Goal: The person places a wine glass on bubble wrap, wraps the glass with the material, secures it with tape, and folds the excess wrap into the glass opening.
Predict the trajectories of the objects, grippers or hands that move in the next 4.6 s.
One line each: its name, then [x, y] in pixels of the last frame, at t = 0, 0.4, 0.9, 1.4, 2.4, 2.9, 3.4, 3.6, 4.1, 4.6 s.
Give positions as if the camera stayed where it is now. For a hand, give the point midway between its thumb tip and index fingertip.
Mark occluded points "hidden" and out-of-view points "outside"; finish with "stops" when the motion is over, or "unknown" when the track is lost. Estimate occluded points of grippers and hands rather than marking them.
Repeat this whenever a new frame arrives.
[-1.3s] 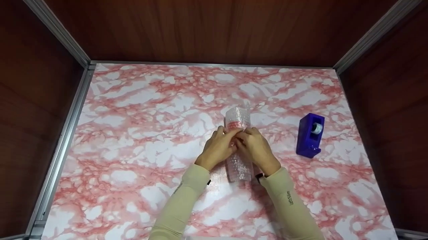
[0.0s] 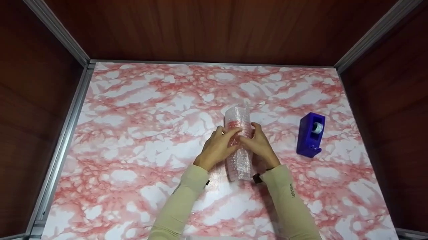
red glass in bubble wrap: [238, 141] [237, 141] [237, 141] [244, 133] [248, 135] [246, 135] [242, 135] stops
left hand: [244, 135] [243, 136] [235, 131] [238, 127] [238, 134] [238, 132] [239, 134] stops
right hand: [248, 126] [244, 127] [243, 128] [251, 127] [253, 135] [258, 135] [253, 135] [252, 136] [251, 139] [251, 140]

